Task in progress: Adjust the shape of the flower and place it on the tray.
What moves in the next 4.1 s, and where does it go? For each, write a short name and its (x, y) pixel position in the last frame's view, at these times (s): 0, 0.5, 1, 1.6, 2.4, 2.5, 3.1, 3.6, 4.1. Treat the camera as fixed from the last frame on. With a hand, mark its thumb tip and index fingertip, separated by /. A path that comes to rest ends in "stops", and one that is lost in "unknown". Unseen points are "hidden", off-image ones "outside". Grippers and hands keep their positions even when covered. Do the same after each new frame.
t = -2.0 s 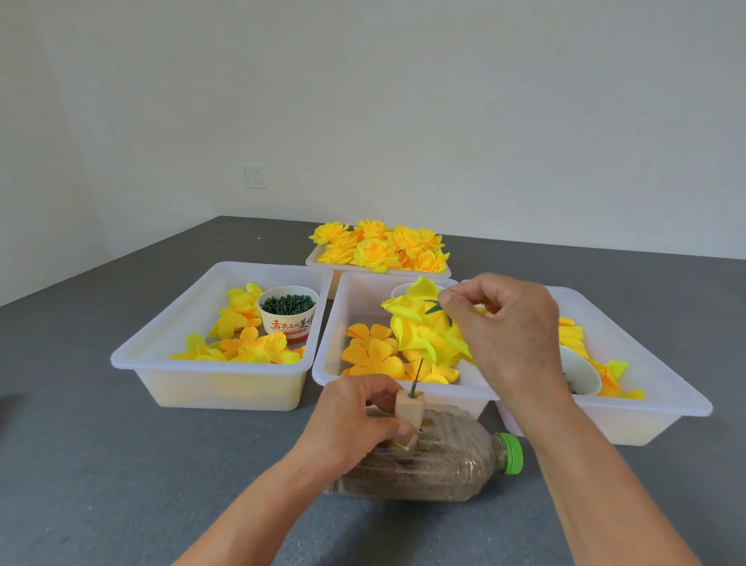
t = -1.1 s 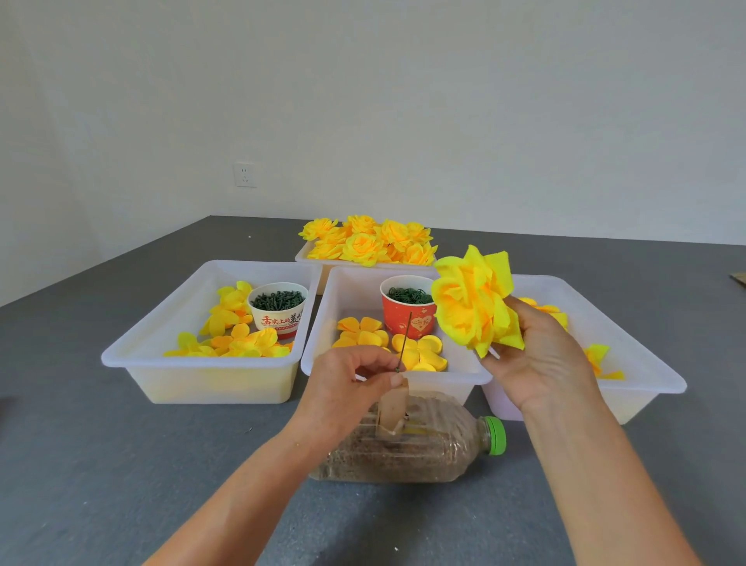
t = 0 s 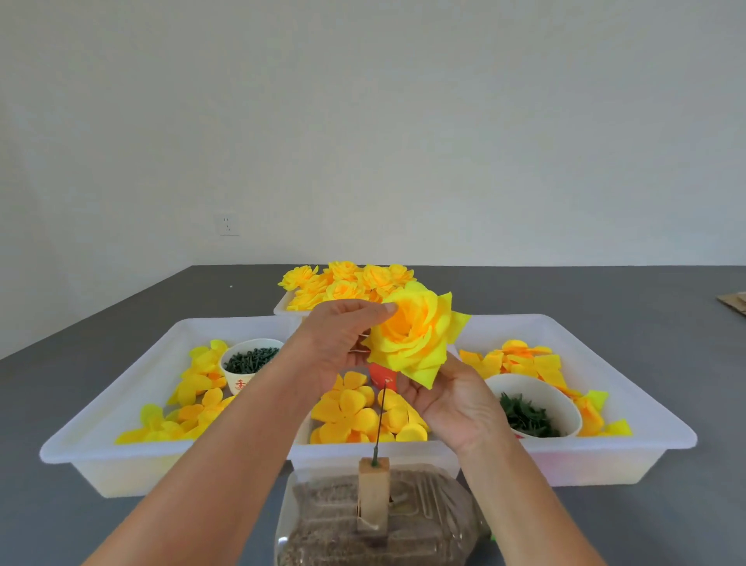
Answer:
yellow artificial rose: (414, 331) (376, 311) (358, 311) (359, 329) (361, 332) (360, 330) (359, 339) (356, 337) (374, 315)
left hand: (395, 307)/(396, 316) (347, 282)/(355, 301) (327, 297)/(340, 308) (335, 321)/(332, 326) (341, 318)/(343, 320) (334, 312)/(337, 318) (335, 322)/(336, 315) (330, 317)/(333, 311) (324, 303)/(333, 314)
right hand: (416, 347)/(401, 332) (374, 333)/(372, 338) (358, 333)/(359, 332) (360, 350)/(356, 337) (367, 339)/(366, 337) (364, 338)/(362, 335) (360, 349)/(362, 342) (349, 353)/(350, 344) (365, 334)/(366, 325)

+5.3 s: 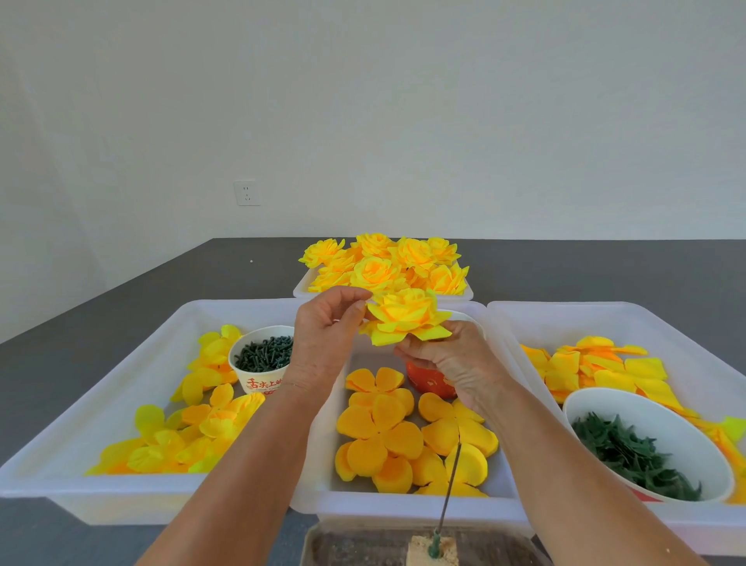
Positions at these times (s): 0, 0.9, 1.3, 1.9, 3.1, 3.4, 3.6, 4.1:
yellow artificial rose: (407, 315) (397, 316) (396, 330) (393, 339) (402, 325) stops
left hand: (358, 303)/(371, 295) (360, 292)/(369, 313) (363, 318)/(371, 320) (358, 312)/(364, 315) (372, 310)/(372, 310) (369, 308)/(374, 306) (359, 299)/(366, 305) (366, 310)/(373, 324)
right hand: (395, 338)/(395, 324) (393, 337)/(389, 325) (403, 337)/(396, 330) (390, 352)/(389, 343) (403, 335)/(396, 330) (395, 339)/(393, 334) (390, 341)/(390, 323) (400, 338)/(400, 328)

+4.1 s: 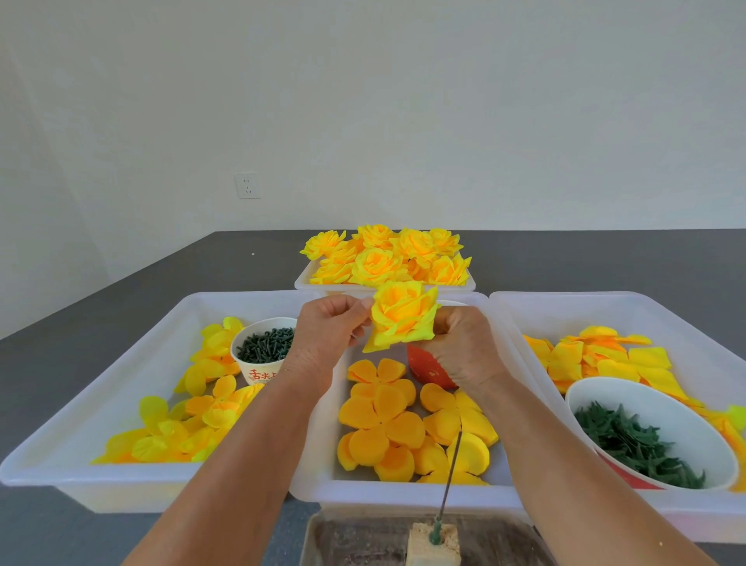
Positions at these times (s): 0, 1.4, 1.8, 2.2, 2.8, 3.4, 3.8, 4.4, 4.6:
yellow artificial rose: (402, 314) (416, 302) (414, 303) (405, 316) (406, 312) (414, 306) (408, 309) (394, 320) (391, 336)
left hand: (368, 301)/(374, 315) (383, 296)/(380, 321) (381, 315)/(379, 303) (367, 299)/(375, 294) (363, 295)/(368, 282) (377, 308)/(375, 303) (362, 303)/(375, 299) (367, 321)/(369, 301) (363, 326)/(370, 303)
right hand: (401, 329)/(401, 319) (408, 322)/(413, 314) (410, 316)/(419, 316) (409, 323)/(409, 317) (409, 327)/(410, 323) (405, 317)/(413, 313) (407, 318)/(413, 311) (415, 328)/(408, 320) (398, 346)/(394, 334)

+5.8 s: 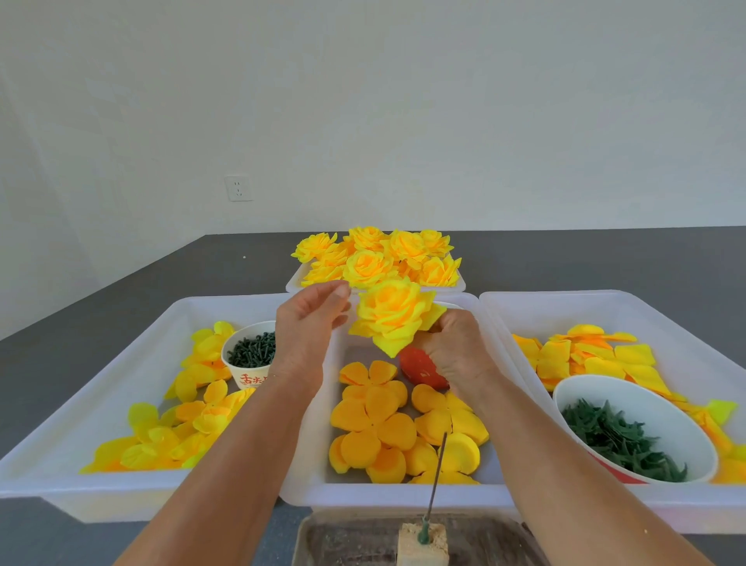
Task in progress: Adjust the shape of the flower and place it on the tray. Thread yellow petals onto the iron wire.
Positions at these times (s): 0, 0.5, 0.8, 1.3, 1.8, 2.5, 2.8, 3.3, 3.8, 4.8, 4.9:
yellow artificial rose: (394, 314) (393, 319) (392, 312) (387, 311) (419, 265) (419, 253) (414, 262) stops
left hand: (343, 288)/(349, 285) (365, 299)/(368, 303) (359, 299)/(360, 297) (361, 297)/(363, 301) (355, 288)/(366, 300) (360, 308)/(375, 321) (359, 308)/(375, 319) (358, 307)/(374, 320) (348, 307)/(362, 313) (221, 433)/(226, 404) (220, 444)/(221, 420)
right hand: (397, 328)/(399, 324) (393, 332)/(401, 328) (391, 328)/(388, 311) (413, 303)/(403, 308) (441, 279)/(440, 278) (441, 260)/(441, 261) (442, 270)/(440, 272) (440, 268)/(435, 264) (408, 284)/(397, 297) (274, 336)/(263, 340) (272, 347)/(263, 350)

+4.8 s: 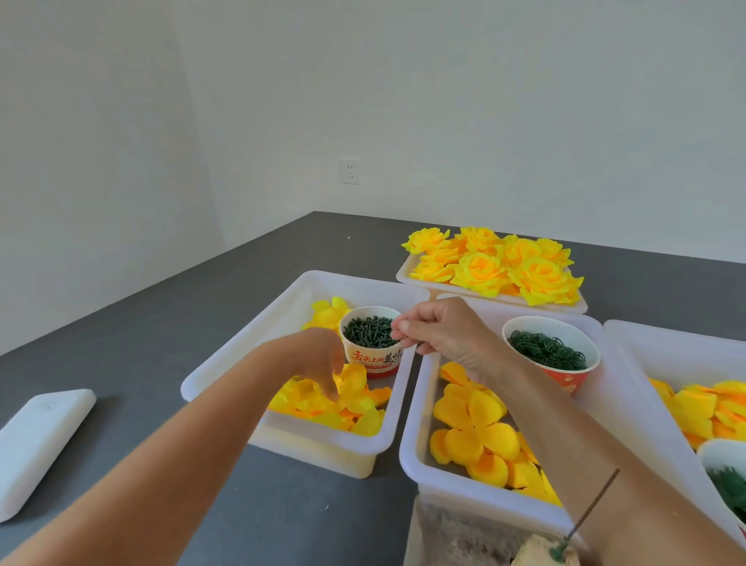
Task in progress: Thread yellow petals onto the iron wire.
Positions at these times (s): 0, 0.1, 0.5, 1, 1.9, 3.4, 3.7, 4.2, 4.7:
small yellow four-lobed petal piece: (356, 389) (356, 389) (366, 367) (384, 341) (385, 334) (393, 326) (387, 336) (378, 341) (357, 360)
left hand: (336, 396)/(339, 372) (333, 405)/(333, 384) (338, 366)/(335, 375) (369, 335)/(372, 355) (381, 320)/(377, 341) (314, 342)/(318, 355) (359, 301)/(361, 321) (356, 337)/(362, 330) (346, 343)/(343, 349)
right hand: (399, 324)/(390, 325) (395, 334)/(387, 334) (397, 338)/(389, 340) (385, 341)/(380, 336) (383, 339)/(381, 330) (398, 327)/(398, 322) (391, 332)/(392, 326) (418, 344)/(398, 344) (477, 318)/(471, 312)

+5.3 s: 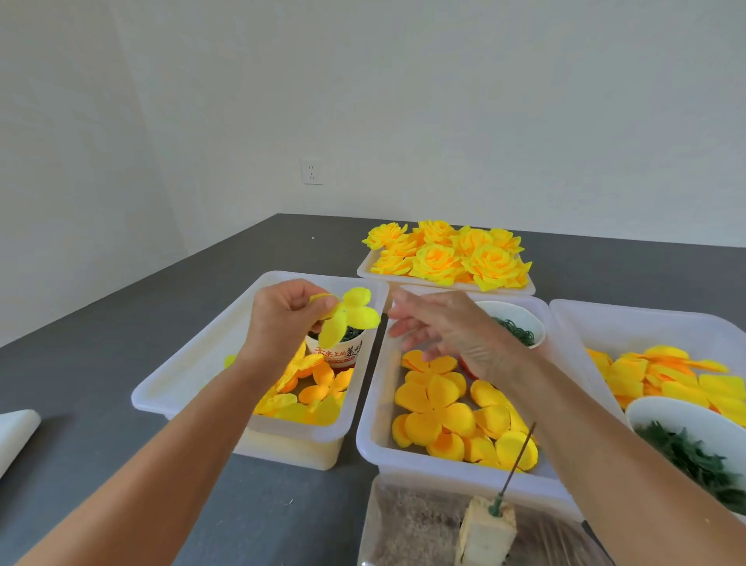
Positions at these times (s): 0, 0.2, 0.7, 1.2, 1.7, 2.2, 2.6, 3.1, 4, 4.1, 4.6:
small yellow four-lobed petal piece: (344, 312) (372, 307) (373, 328) (378, 333) (363, 317) (325, 378) (303, 367) stops
large orange-yellow petal piece: (434, 408) (434, 408) (434, 408) (434, 408) (434, 408) (434, 408) (434, 408) (434, 419) (449, 335) (455, 340) (465, 348)
left hand: (334, 300)/(334, 305) (361, 294)/(359, 297) (375, 313)/(373, 313) (376, 318)/(380, 307) (349, 298)/(354, 310) (300, 366)/(298, 365) (397, 306)/(382, 316) (424, 317)/(420, 326) (429, 312)/(421, 323) (438, 317)/(433, 325) (478, 351)/(468, 340)
right hand: (390, 297)/(387, 322) (381, 319)/(376, 330) (382, 324)/(393, 339) (389, 319)/(400, 333) (396, 316)/(398, 319) (483, 337)/(486, 340) (484, 446)/(471, 424) (435, 406)/(466, 405) (472, 322)/(484, 333) (466, 322)/(473, 342) (477, 307)/(458, 330)

